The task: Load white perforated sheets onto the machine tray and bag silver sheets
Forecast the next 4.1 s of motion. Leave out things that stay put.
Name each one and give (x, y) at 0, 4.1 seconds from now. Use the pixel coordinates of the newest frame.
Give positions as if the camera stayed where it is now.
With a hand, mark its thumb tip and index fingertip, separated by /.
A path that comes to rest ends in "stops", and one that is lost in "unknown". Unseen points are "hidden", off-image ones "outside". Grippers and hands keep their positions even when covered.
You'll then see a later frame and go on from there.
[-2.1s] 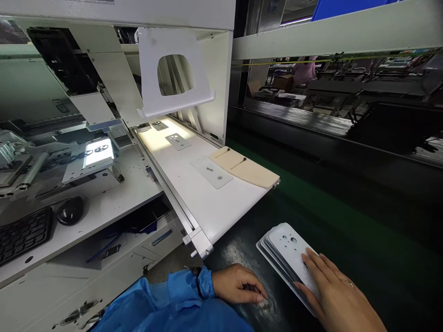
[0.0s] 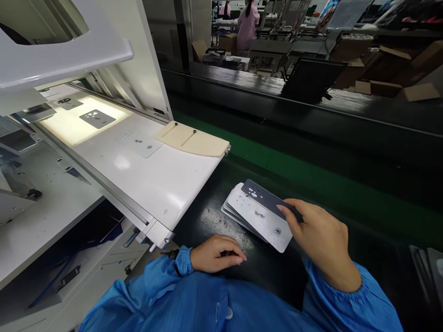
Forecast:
left hand: (243, 258)/(246, 259) (224, 243)/(224, 241)

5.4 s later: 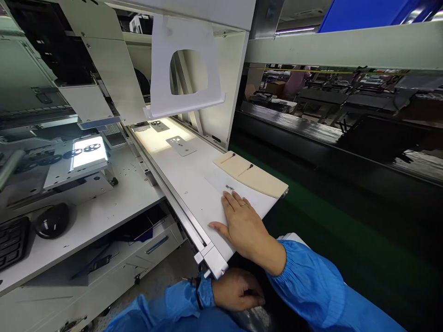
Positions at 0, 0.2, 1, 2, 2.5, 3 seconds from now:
white perforated phone-back sheet: hidden (230, 190) (228, 186) (223, 181) stops

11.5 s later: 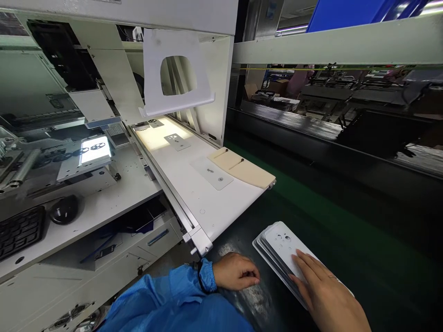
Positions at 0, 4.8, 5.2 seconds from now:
white perforated phone-back sheet: (295, 254) (267, 227) (218, 185)
right hand: (295, 273)/(293, 256) (293, 247)/(284, 233) (233, 202)/(222, 190)

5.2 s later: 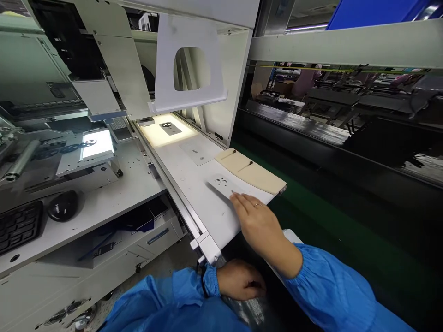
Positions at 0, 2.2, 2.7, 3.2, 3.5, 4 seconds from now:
white perforated phone-back sheet: (232, 192) (236, 180) stops
right hand: (244, 209)/(232, 195) (235, 253)/(236, 221) (312, 283)/(304, 269) (320, 290)/(313, 271) (315, 293)/(310, 265) (310, 288)/(304, 263)

